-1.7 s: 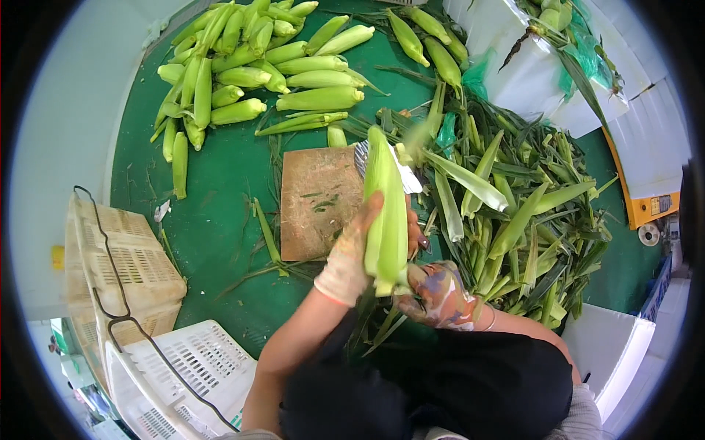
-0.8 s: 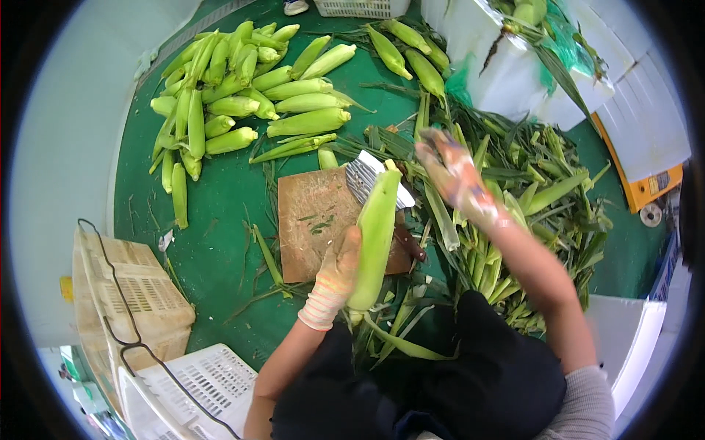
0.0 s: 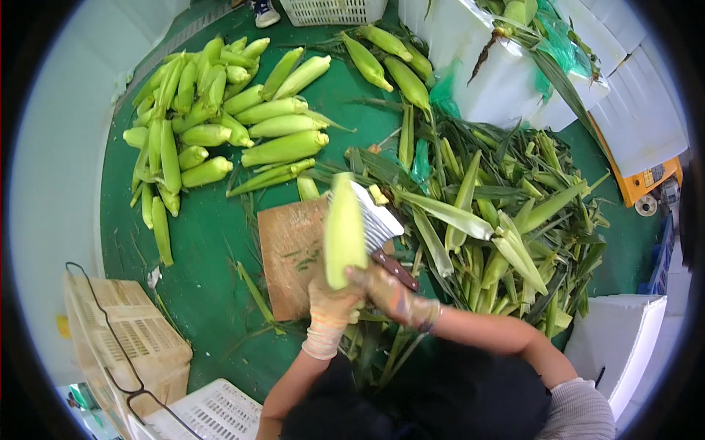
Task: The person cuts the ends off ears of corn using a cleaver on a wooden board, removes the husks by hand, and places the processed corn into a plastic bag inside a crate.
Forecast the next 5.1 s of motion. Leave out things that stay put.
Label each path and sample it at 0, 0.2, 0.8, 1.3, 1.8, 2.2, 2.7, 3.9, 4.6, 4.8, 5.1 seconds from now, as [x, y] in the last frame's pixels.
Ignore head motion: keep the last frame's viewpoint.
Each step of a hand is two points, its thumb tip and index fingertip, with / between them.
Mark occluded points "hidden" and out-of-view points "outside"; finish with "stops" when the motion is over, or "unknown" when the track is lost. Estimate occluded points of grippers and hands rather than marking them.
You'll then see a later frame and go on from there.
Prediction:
cleaver with wooden handle: [376, 228] [376, 228] [348, 219] [466, 226] [334, 306] [361, 221] [383, 235] [394, 192] [472, 226] [428, 248] [460, 240]
pale green ear of corn: [344, 233] [268, 177] [216, 36] [216, 36] hidden hidden hidden hidden hidden hidden hidden
green ear of corn: [408, 84] [408, 84] [406, 73] [361, 94] [336, 257] [326, 267] [292, 291] [318, 293] [176, 85] [170, 65] hidden
slender green ear of corn: [367, 63] [367, 63] [367, 63] [367, 63] [367, 63] [367, 63] [367, 63] [367, 63] [367, 63] [367, 63] [353, 68]
left hand: [360, 285]/[347, 270] [282, 193]/[287, 198] [415, 93]/[407, 98] [352, 146]/[351, 147] [314, 326]/[300, 305] [330, 295]/[309, 266] [313, 283]/[299, 252] [319, 326]/[299, 294] [168, 115]/[185, 105] [310, 82]/[301, 79] [375, 96]/[368, 104]
right hand: [343, 279]/[344, 266] [349, 325]/[351, 323] [396, 287]/[400, 275] [477, 291]/[473, 281] [381, 325]/[392, 305] [383, 251]/[403, 255] [403, 256]/[416, 261] [378, 257]/[391, 243] [492, 289]/[507, 287] [457, 298]/[478, 295] [478, 287]/[491, 290]

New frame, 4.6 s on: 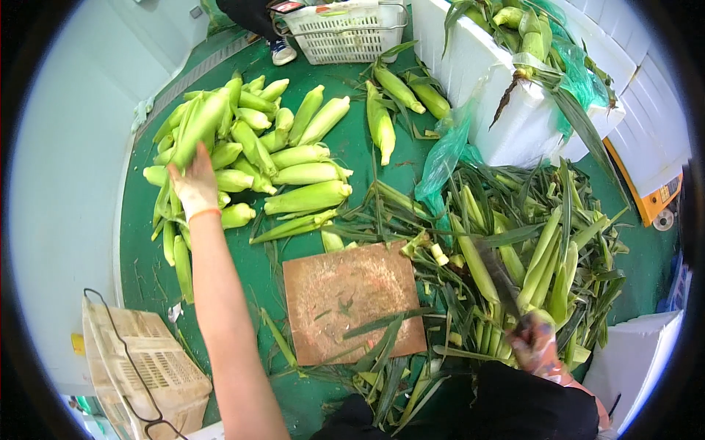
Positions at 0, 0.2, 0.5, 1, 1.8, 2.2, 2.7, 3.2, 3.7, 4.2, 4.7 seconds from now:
cleaver with wooden handle: [499, 277] [455, 300] [486, 290] [418, 329] [354, 238] [436, 262] [466, 218] [419, 290] [623, 208] [457, 180] [454, 205]
green ear of corn: [202, 126] [195, 105] hidden hidden hidden hidden hidden hidden hidden hidden hidden
slender green ear of corn: [380, 123] [380, 123] [379, 116] [352, 280] [363, 304] [339, 328] [341, 307] [368, 351] [343, 346] [222, 143] [220, 129]
long green corn husk: hidden hidden hidden hidden hidden hidden hidden hidden [553, 248] [545, 268] [545, 268]
left hand: [196, 157]/[212, 146] [337, 125]/[329, 122] [403, 140]/[396, 147] [357, 341]/[349, 328] [365, 329]/[342, 305] [351, 321]/[331, 298] [295, 312]/[294, 298] [340, 375]/[354, 364] [315, 372]/[315, 359] [190, 180]/[196, 173] [418, 98]/[398, 101]
right hand: [515, 336]/[529, 333] [481, 346]/[501, 342] [503, 332]/[515, 334] [453, 364]/[459, 353] [389, 304]/[407, 298] [451, 297]/[460, 305] [424, 304]/[431, 306] [390, 351]/[412, 306] [587, 285]/[601, 272] [482, 221]/[485, 214] [474, 234]/[479, 222]

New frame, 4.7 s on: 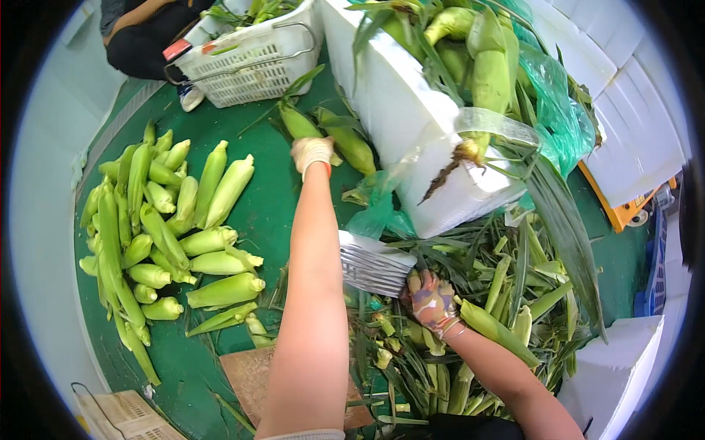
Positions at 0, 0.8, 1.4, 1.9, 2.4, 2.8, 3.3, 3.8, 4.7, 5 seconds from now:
cleaver with wooden handle: [377, 265] [392, 236] [357, 318] [330, 345] [344, 256] [317, 328] [287, 379] [312, 392] stops
leafy ear of corn: [303, 128] [290, 383] [317, 394] [290, 373] [280, 391] [266, 405] outside outside outside outside
left hand: [319, 138]/[296, 144] [307, 413]/[293, 400] [313, 427]/[279, 408] [291, 386]/[271, 368] [261, 399]/[254, 377] [259, 413]/[246, 394] outside outside/[317, 432] outside outside
right hand: [404, 297]/[409, 282] [408, 297]/[412, 293] [369, 388]/[373, 377] [332, 409]/[344, 398] [355, 424]/[372, 416] [345, 388]/[355, 373] outside/[295, 414] [390, 383]/[393, 374] outside outside

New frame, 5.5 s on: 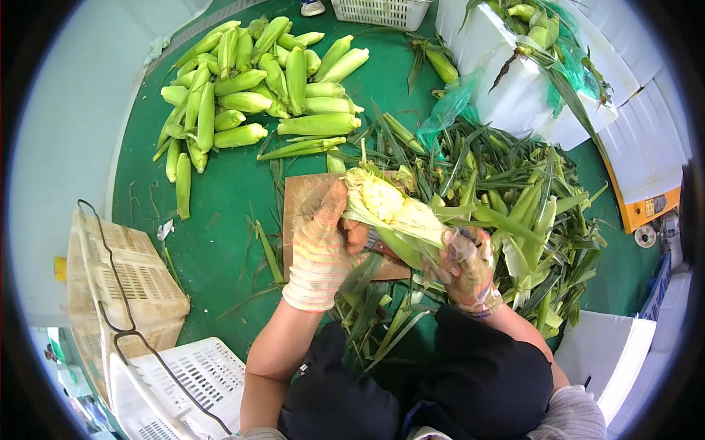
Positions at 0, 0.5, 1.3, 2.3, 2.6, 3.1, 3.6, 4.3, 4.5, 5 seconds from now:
cleaver with wooden handle: [374, 241] [374, 241] [374, 241] [374, 241] [374, 241] [395, 232] [423, 153] [389, 118] [396, 121] [607, 100]
leafy ear of corn: [391, 212] [363, 225] hidden hidden hidden hidden hidden hidden hidden hidden
large leafy ear of corn: [442, 65] [442, 65] [442, 65] [404, 159] [345, 197] [318, 202] [347, 213] [342, 229] [398, 251] [422, 355]
left hand: [338, 182]/[355, 200] [310, 193]/[328, 209] [330, 179]/[327, 166] [342, 164]/[339, 149] [269, 184]/[278, 172] [266, 220]/[267, 215] [299, 243]/[291, 226] [323, 191]/[319, 186] [376, 209]/[379, 199] [428, 321]/[434, 278]
right hand: [450, 230]/[445, 236] [456, 226]/[454, 236] [434, 92]/[437, 82] [455, 188]/[442, 205] [395, 228]/[404, 197] [436, 277]/[445, 269] [413, 222]/[418, 221] [374, 215]/[385, 197] [390, 198]/[402, 174] [599, 186]/[586, 168]

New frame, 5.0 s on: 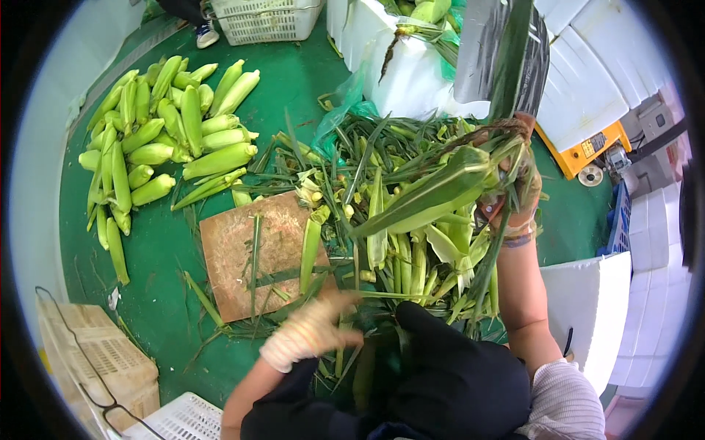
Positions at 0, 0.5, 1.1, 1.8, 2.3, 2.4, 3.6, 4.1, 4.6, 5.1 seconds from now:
cleaver with wooden handle: [501, 55] [345, 167] [322, 202] [339, 214] [301, 247] [275, 239] [354, 247] [271, 241] [443, 201] [466, 310]
large leafy ear of corn: [366, 368] [265, 257] [269, 277] [249, 286] [241, 279] [247, 302] [121, 88] hidden hidden hidden
bunch of loose husk leaves: hidden hidden hidden [314, 328] [314, 328] [314, 328] [314, 328] [314, 328] [357, 301] hidden
left hand: [363, 334]/[356, 290] [286, 291]/[271, 276] [275, 296]/[252, 278] [268, 302]/[265, 264] [238, 265]/[252, 253] [244, 263]/[265, 268] [174, 195]/[174, 198] [236, 333]/[208, 340] [343, 327]/[336, 324] [482, 344]/[469, 349]
right hand: [510, 151]/[491, 136] [366, 246]/[385, 240] [349, 241]/[361, 244] [359, 259]/[366, 252] [333, 291]/[349, 286] [320, 286]/[334, 277] [374, 289]/[389, 291] [293, 276]/[303, 274] [442, 238]/[446, 249] [495, 385]/[503, 369]

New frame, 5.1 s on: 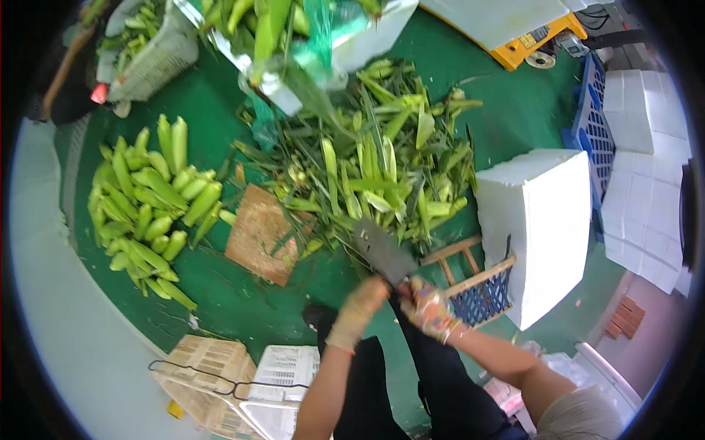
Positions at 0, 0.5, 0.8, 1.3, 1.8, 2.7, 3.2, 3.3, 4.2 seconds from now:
cleaver with wooden handle: [384, 253] [432, 270] [488, 284] [491, 343] hidden hidden [302, 411] [320, 416] hidden
left hand: [378, 287]/[383, 283] [380, 342]/[386, 334] [392, 371]/[406, 364] [322, 371]/[346, 363] [264, 405]/[279, 402] [247, 419]/[250, 415] [94, 334]/[97, 339] [86, 316]/[89, 324] [54, 173]/[56, 186]
right hand: [404, 304]/[409, 293] [434, 321]/[443, 304] [487, 330]/[494, 320] [452, 364]/[460, 347] [440, 356]/[448, 333] [472, 330]/[480, 321] outside outside unknown

